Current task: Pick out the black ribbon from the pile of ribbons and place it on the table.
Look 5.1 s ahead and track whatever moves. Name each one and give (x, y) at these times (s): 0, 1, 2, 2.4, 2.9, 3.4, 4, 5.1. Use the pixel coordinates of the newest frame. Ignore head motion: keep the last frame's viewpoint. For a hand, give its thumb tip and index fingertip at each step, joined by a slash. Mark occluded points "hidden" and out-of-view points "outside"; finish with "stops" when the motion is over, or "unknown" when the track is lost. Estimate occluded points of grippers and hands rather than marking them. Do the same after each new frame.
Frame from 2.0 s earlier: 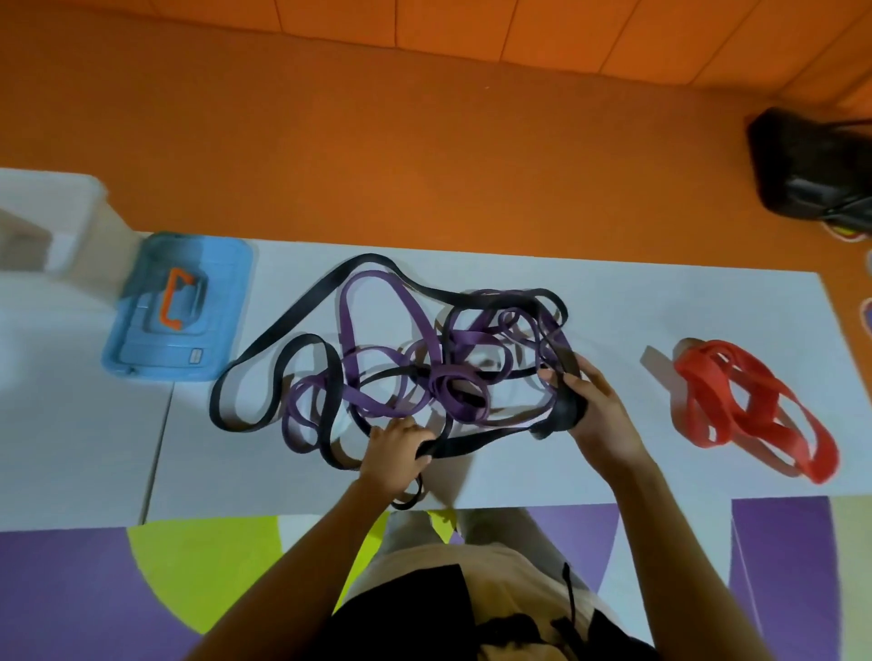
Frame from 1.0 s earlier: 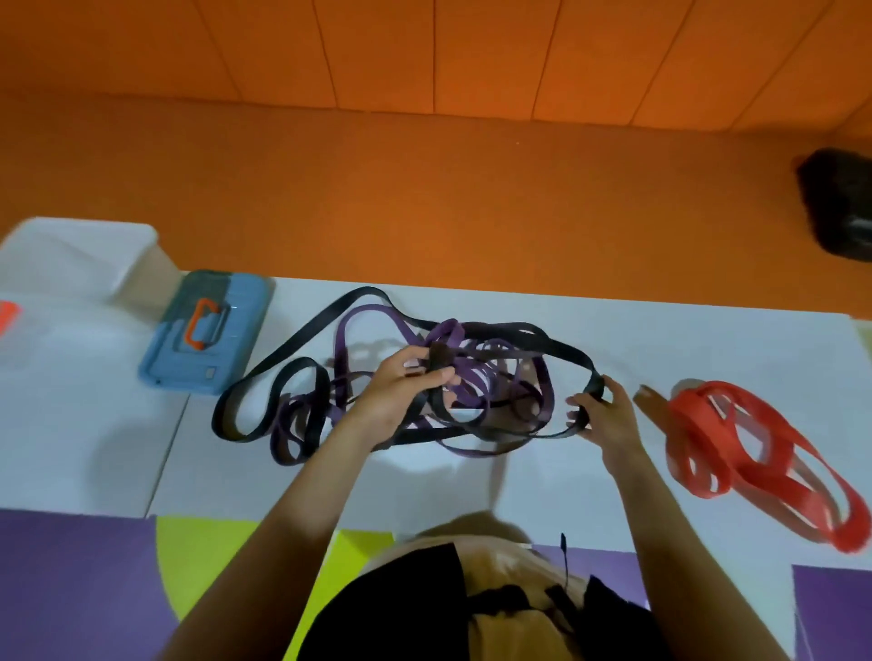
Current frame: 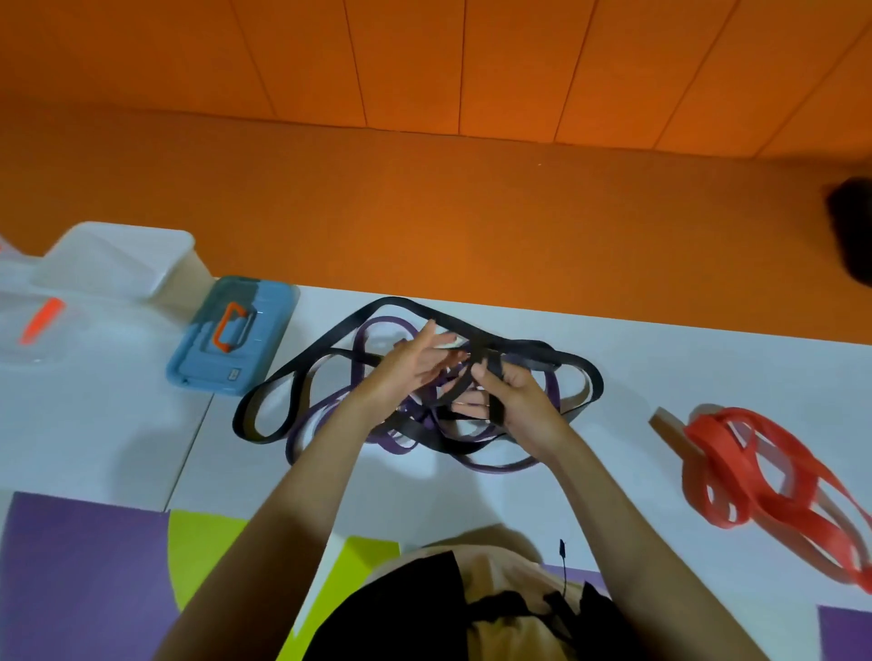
wide black ribbon: (429, 361) (413, 375) (421, 383) (412, 374) (432, 377) (410, 394) (432, 375) (357, 364)
thin black ribbon: (463, 406) (463, 406) (463, 406) (463, 406) (463, 406) (463, 406) (463, 406) (491, 388)
left hand: (434, 321)/(464, 340) (498, 461)/(498, 463) (474, 450)/(480, 471) (379, 420)/(378, 419) (432, 406)/(421, 411) (416, 418)/(412, 426) (385, 438)/(370, 418) (391, 325)/(387, 315)
right hand: (471, 364)/(454, 366) (474, 366)/(443, 378) (517, 389)/(503, 397) (536, 365)/(518, 360) (560, 410)/(552, 424) (551, 412)/(545, 428) (639, 423)/(655, 417) (424, 385)/(444, 332)

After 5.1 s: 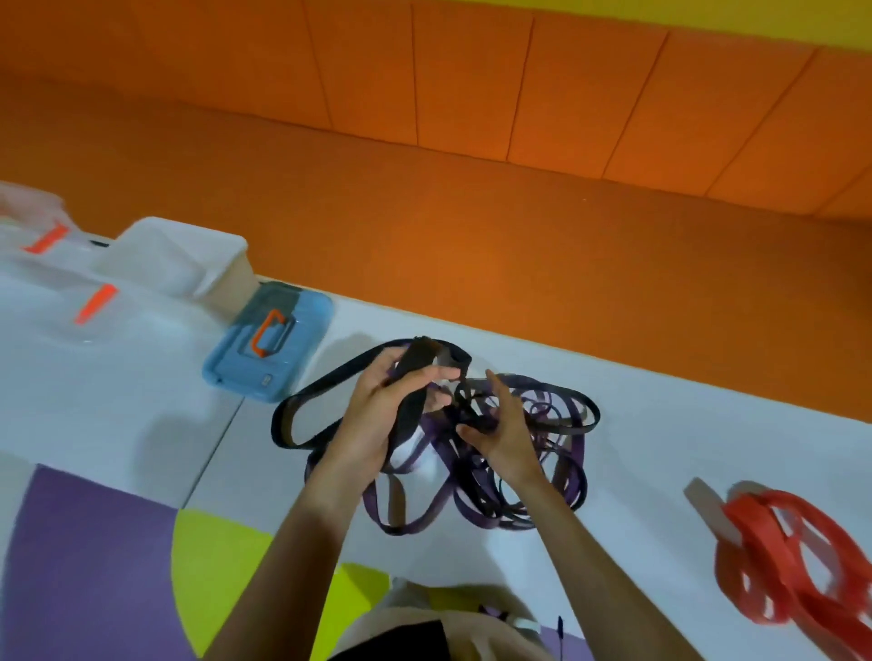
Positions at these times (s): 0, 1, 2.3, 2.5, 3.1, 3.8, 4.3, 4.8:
wide black ribbon: (395, 395) (343, 380) (345, 397) stops
thin black ribbon: (525, 436) (533, 439) (542, 424) (538, 436) (526, 442) (550, 418) (511, 355) (385, 360)
purple ribbon: (463, 457) (463, 457) (463, 457) (463, 457) (468, 440) (472, 441) stops
left hand: (441, 370)/(437, 357) (348, 394)/(310, 372) (463, 381)/(471, 379) (484, 387)/(483, 376) (488, 431)/(476, 428) (498, 461)/(489, 432) (447, 398)/(454, 380) (298, 401)/(299, 383)
right hand: (458, 425)/(484, 373) (506, 443)/(502, 427) (626, 408)/(626, 402) (610, 427)/(609, 422) (594, 419)/(594, 399) (620, 358)/(618, 346) (504, 277)/(514, 267) (369, 308)/(378, 303)

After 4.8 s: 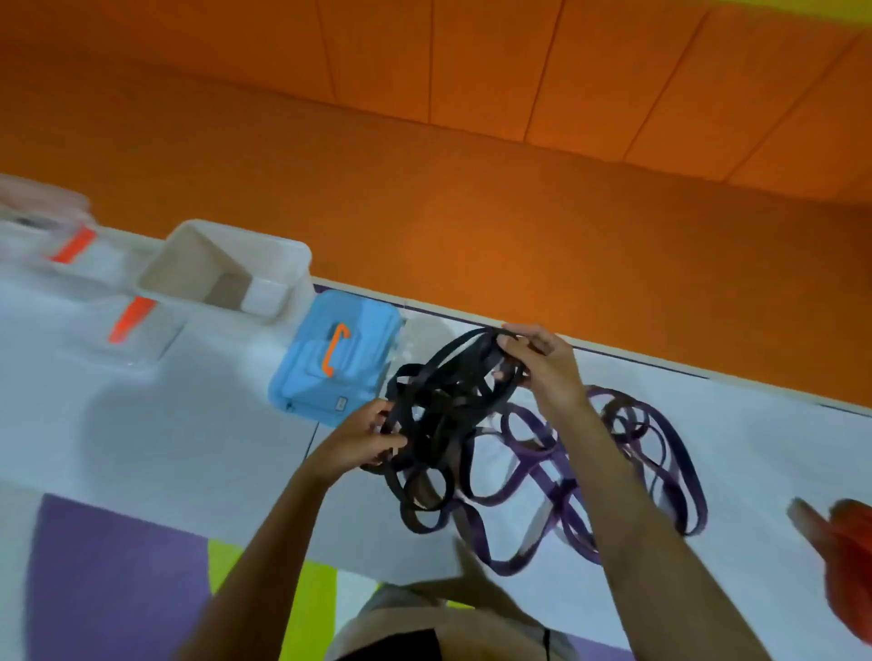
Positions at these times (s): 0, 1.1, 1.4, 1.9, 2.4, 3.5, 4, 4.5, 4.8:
wide black ribbon: (429, 429) (436, 411) (439, 412) (443, 403) (452, 417) outside outside outside outside
left hand: (406, 441)/(404, 419) (455, 422)/(397, 381) (445, 410)/(409, 371) (441, 385)/(419, 339) (476, 411)/(440, 351) outside outside outside outside
right hand: (497, 341)/(502, 333) (441, 405)/(445, 385) (440, 406)/(438, 383) (459, 372)/(454, 350) (471, 394)/(472, 354) outside outside outside outside

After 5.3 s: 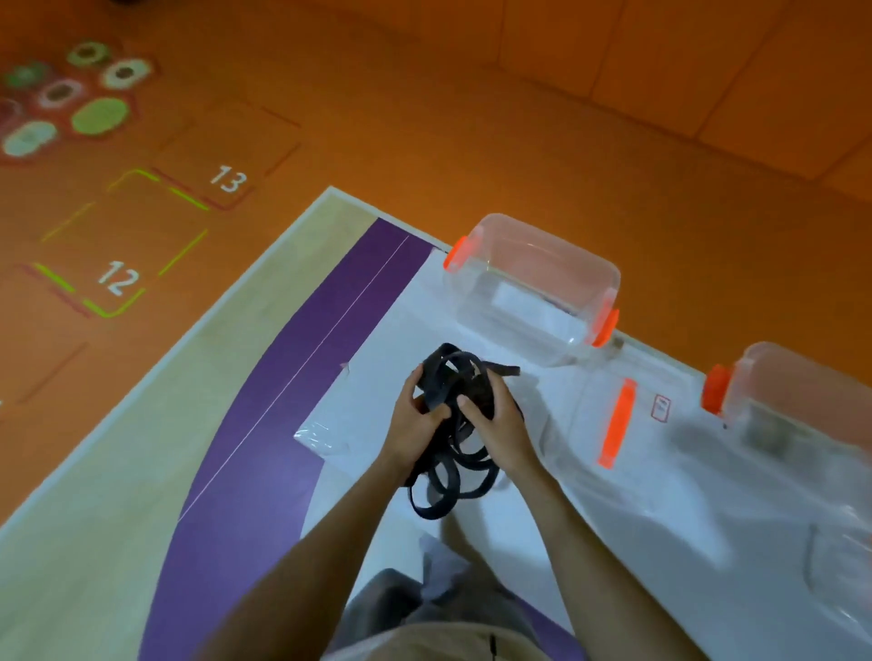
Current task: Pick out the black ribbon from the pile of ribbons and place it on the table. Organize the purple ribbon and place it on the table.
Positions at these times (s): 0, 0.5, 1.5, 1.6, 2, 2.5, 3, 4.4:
left hand: (453, 408)/(440, 365) (426, 413)/(408, 375) (644, 657)/(679, 626) outside outside outside outside outside
right hand: (458, 396)/(471, 369) (449, 406)/(496, 385) outside outside outside outside outside outside

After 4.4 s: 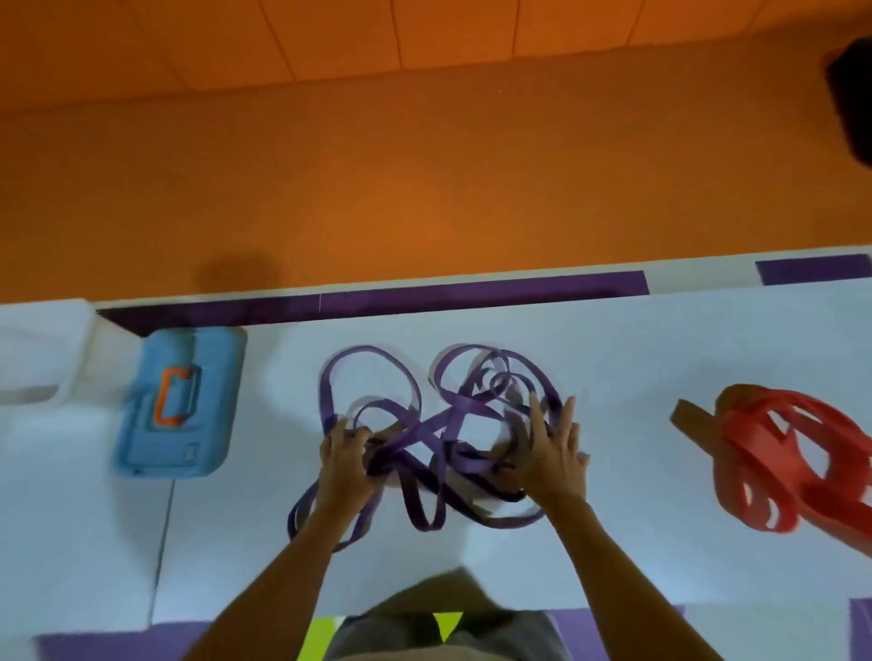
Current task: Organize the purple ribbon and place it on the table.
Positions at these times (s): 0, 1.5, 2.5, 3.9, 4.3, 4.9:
purple ribbon: (439, 436) outside outside outside outside outside
left hand: (398, 466)/(372, 438) outside outside outside outside outside
right hand: (486, 468)/(537, 395) outside outside outside outside outside

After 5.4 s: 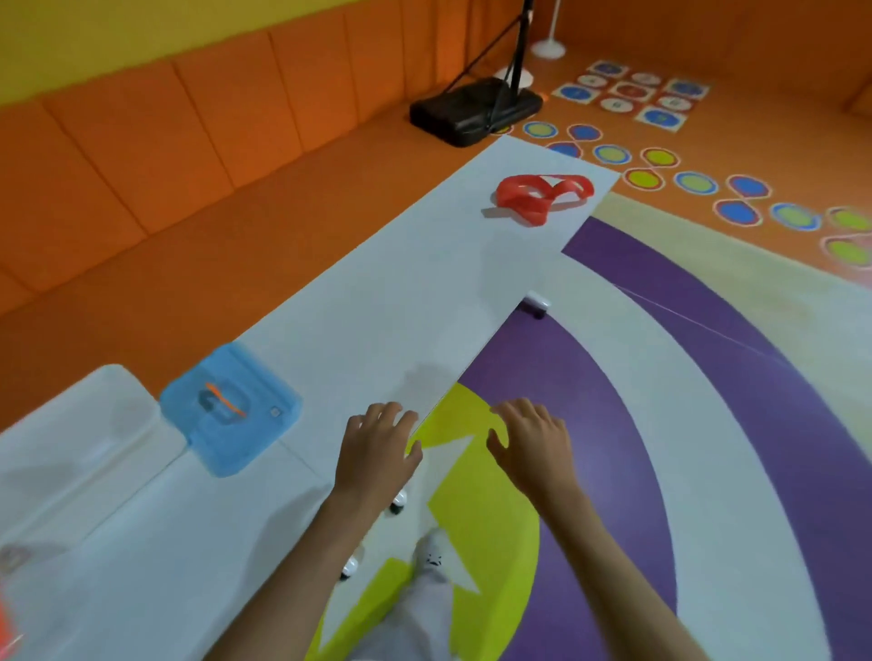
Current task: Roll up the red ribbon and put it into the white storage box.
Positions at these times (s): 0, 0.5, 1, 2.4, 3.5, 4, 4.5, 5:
red ribbon: (540, 195) (540, 195) (540, 195) (525, 190) (462, 356) (322, 502) (187, 573) (181, 556)
left hand: (419, 437)/(417, 414) (513, 287)/(510, 279) (551, 220)/(542, 212) (538, 189)/(513, 181) (487, 354)/(462, 390) (354, 509)/(297, 565) (177, 610)/(96, 648) (141, 598)/(67, 607)
right hand: (490, 431)/(494, 408) (565, 276)/(565, 267) (598, 213)/(594, 208) (546, 190)/(530, 176) (483, 325)/(439, 325) (345, 463)/(294, 460) (224, 549)/(175, 521) (207, 543)/(186, 500)

